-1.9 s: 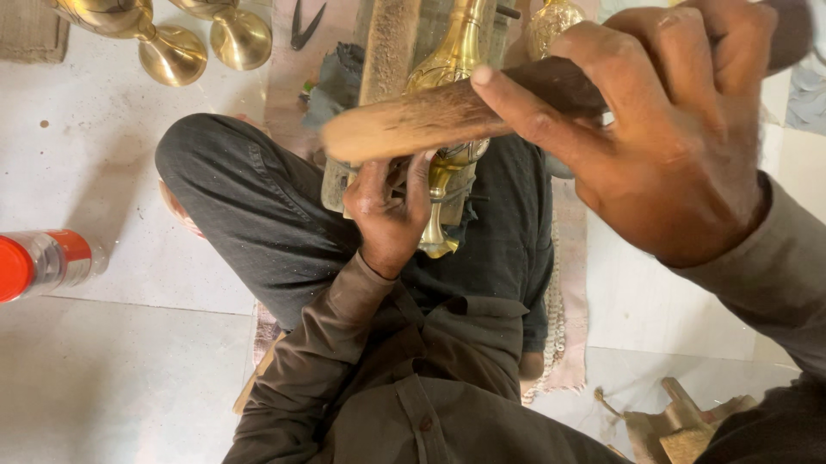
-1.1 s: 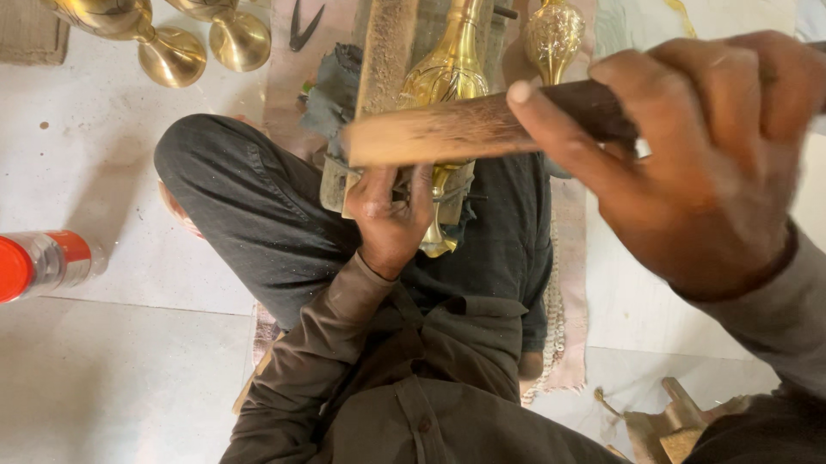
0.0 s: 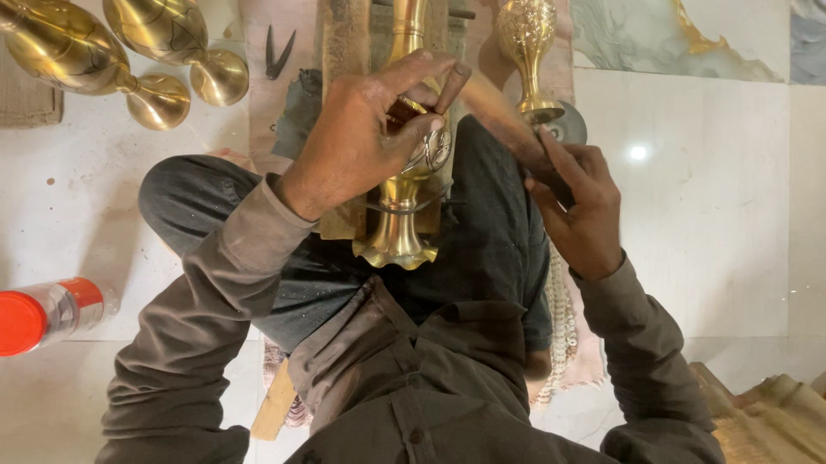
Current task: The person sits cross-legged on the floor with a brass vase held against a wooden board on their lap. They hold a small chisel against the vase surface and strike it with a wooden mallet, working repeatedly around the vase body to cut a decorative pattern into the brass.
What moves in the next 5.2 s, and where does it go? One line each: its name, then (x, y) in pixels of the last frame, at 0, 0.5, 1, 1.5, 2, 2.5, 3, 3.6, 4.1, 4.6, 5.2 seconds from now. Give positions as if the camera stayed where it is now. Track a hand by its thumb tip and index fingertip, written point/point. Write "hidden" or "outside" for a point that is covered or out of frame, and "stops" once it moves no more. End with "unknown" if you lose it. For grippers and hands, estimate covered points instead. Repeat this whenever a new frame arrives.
wooden mallet stick: (519, 135) (555, 97) (586, 82) (599, 82) (568, 107) (599, 124) (611, 117) (602, 145) (575, 167) (549, 167) (592, 172)
small metal chisel: (447, 95) (452, 95) (456, 94) (464, 98) (471, 105) (470, 121) (472, 121) (476, 131) (474, 141) (473, 146) (472, 156)
left hand: (435, 121)/(451, 54) (442, 122)/(457, 56) (439, 111)/(468, 56) (447, 111)/(480, 63) (459, 126)/(491, 68) (451, 135)/(487, 81) (455, 137)/(493, 87) (450, 138)/(496, 103) (447, 140)/(499, 110) (449, 143)/(500, 120) (433, 149)/(490, 130)
right hand: (531, 184)/(539, 130) (570, 159)/(586, 95) (594, 146)/(609, 83) (582, 159)/(602, 99) (575, 177)/(597, 120) (579, 186)/(621, 133) (567, 186)/(597, 137) (554, 203)/(585, 164) (553, 207)/(596, 164) (549, 209)/(587, 174) (547, 210)/(588, 191)

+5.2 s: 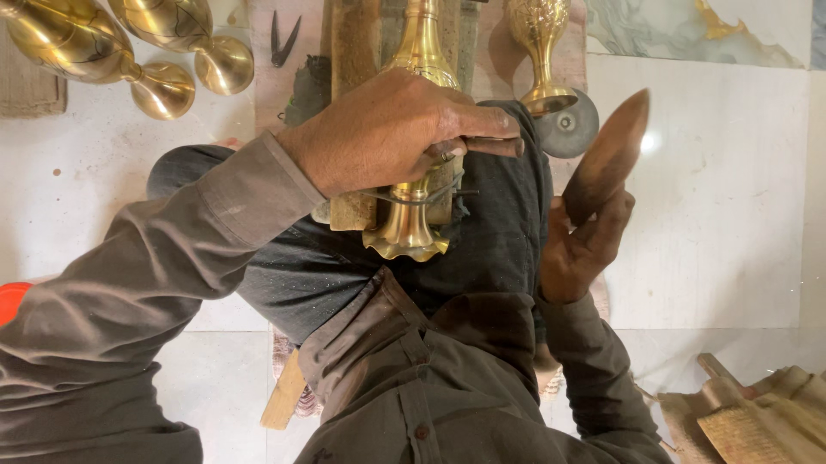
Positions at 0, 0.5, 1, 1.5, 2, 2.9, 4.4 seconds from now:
wooden mallet stick: (607, 161) (577, 168) (625, 179) (616, 197) (545, 182) (559, 214) (541, 123)
small metal chisel: (485, 146) (487, 143) (483, 146) (481, 164) (475, 167) (477, 182) hidden
left hand: (445, 138)/(505, 118) (444, 129)/(515, 118) (443, 134)/(509, 118) (443, 174)/(508, 153) (441, 168)/(507, 149) (430, 159)/(487, 165) (406, 171)/(394, 155)
right hand: (559, 200)/(602, 181) (556, 204)/(610, 167) (556, 206)/(594, 185) (552, 214)/(599, 191) (556, 218)/(591, 200) (557, 229)/(588, 204) (549, 131)/(495, 98)

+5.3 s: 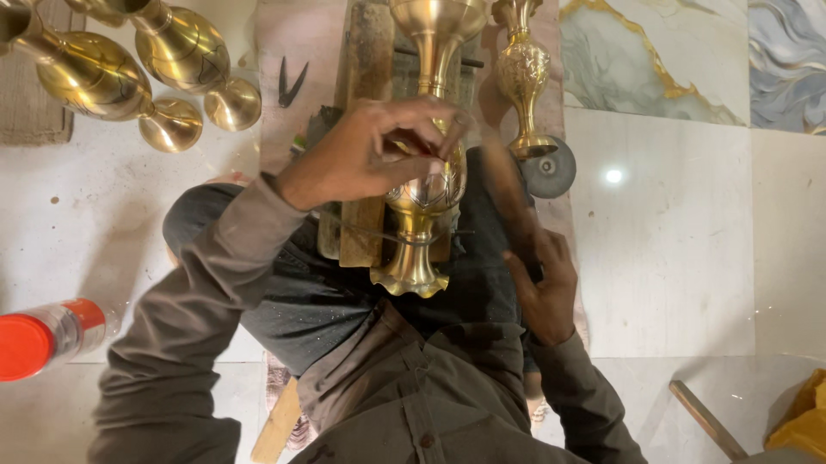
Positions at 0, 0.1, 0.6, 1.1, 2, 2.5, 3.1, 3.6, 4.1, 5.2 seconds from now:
wooden mallet stick: (511, 206) (502, 214) (502, 245) (510, 253) (544, 261) (573, 273) (545, 246) (567, 248) (614, 210) (557, 63)
small metal chisel: (450, 142) (465, 159) (483, 201) (483, 207) (480, 211) (477, 209) (475, 206) (473, 202) (472, 188) (426, 157)
left hand: (432, 164)/(454, 123) (449, 174)/(485, 136) (455, 199)/(507, 191) (457, 206)/(506, 200) (452, 204)/(507, 204) (446, 203)/(501, 201) (448, 203)/(498, 196) (445, 203)/(500, 193) (443, 202)/(495, 174) (423, 180)/(430, 143)
right hand: (509, 255)/(529, 215) (507, 259)/(527, 219) (502, 281)/(519, 239) (516, 287)/(533, 243) (531, 291)/(570, 266) (533, 289)/(569, 262) (544, 284)/(581, 257) (557, 273)/(585, 245) (575, 243)/(604, 206) (591, 122)/(598, 50)

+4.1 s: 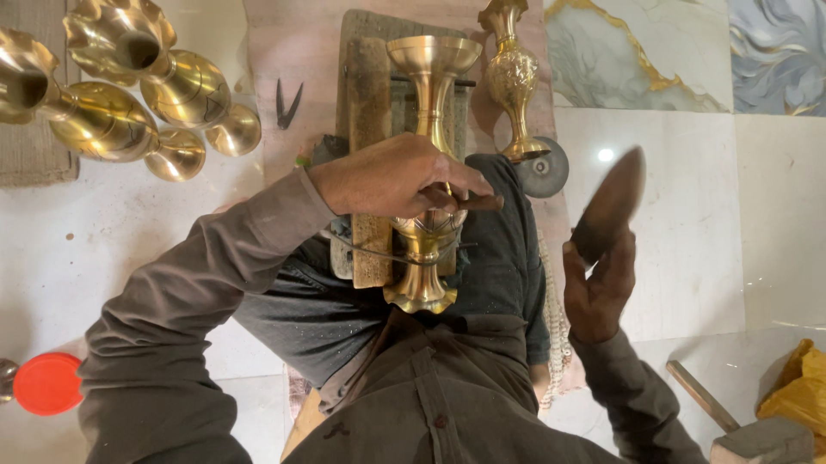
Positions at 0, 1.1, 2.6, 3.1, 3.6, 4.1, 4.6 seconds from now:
wooden mallet stick: (607, 213) (546, 86) (492, 110) (480, 129) (457, 153) (507, 126) (495, 118)
small metal chisel: (472, 202) (426, 175) (387, 210) (388, 221) (387, 229) (392, 221) (397, 215)
left hand: (445, 217)/(493, 188) (425, 197)/(430, 162) (411, 198)/(394, 173) (409, 207)/(380, 188) (409, 212)/(384, 197) (407, 208)/(381, 187) (416, 203)/(391, 183)
right hand: (571, 245)/(597, 211) (582, 138)/(585, 76) (529, 119)/(456, 98) (491, 139)/(430, 126) (470, 162)/(419, 141) (515, 130)/(472, 112) (509, 125)/(461, 104)

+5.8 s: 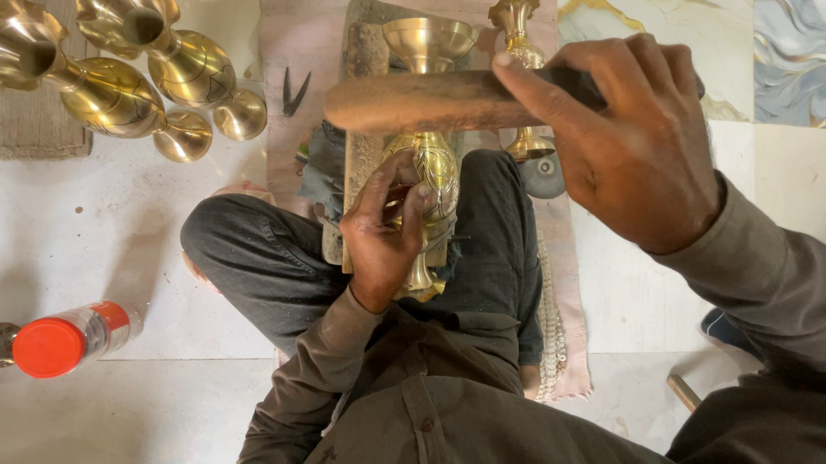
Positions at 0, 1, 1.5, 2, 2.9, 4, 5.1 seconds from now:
wooden mallet stick: (497, 99) (541, 147) (547, 163) (578, 194) (545, 253) (521, 242) (513, 246)
small metal chisel: (398, 196) (436, 175) (454, 169) (467, 183) (476, 209) (472, 215) (464, 223)
left hand: (420, 190)/(408, 153) (431, 186)/(442, 147) (444, 189)/(462, 141) (443, 194)/(484, 164) (441, 210)/(497, 200) (449, 217)/(498, 212) (436, 220)/(486, 221)
right hand: (552, 107)/(508, 72) (584, 169)/(570, 116) (581, 203)/(585, 159) (563, 237)/(589, 192) (520, 273)/(547, 252) (514, 277)/(552, 252) (509, 279)/(539, 260)

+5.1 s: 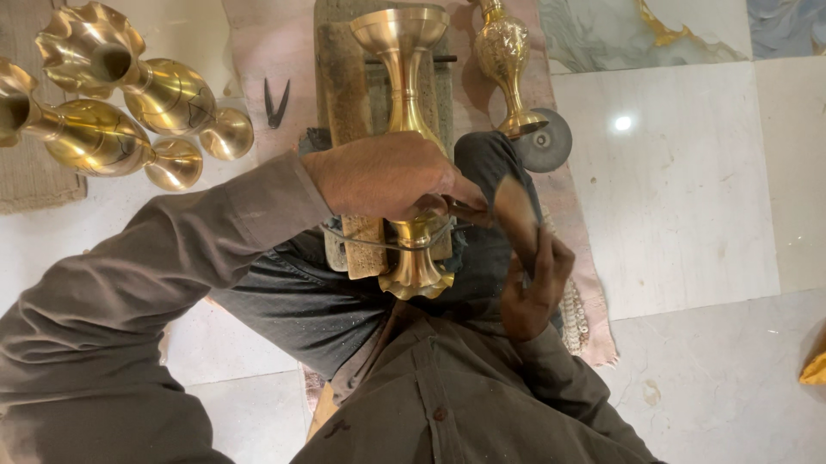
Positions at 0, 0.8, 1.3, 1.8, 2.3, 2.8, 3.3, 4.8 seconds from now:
wooden mallet stick: (519, 226) (480, 225) (498, 218) (546, 235) (525, 230) (557, 238) (527, 225) (552, 233)
small metal chisel: (465, 211) (474, 186) (475, 198) (474, 200) (473, 202) (473, 199) (466, 188) (438, 203)
left hand: (436, 212)/(487, 206) (450, 201)/(494, 180) (447, 201)/(500, 188) (442, 198)/(499, 187) (441, 199)/(493, 190) (437, 196)/(493, 187) (428, 194)/(483, 175) (409, 205)/(454, 189)
right hand: (519, 259)/(547, 236) (478, 269)/(501, 223) (499, 266)/(523, 223) (515, 264)/(541, 234) (520, 264)/(555, 234) (517, 267)/(547, 237) (509, 268)/(529, 234) (541, 252)/(565, 228)

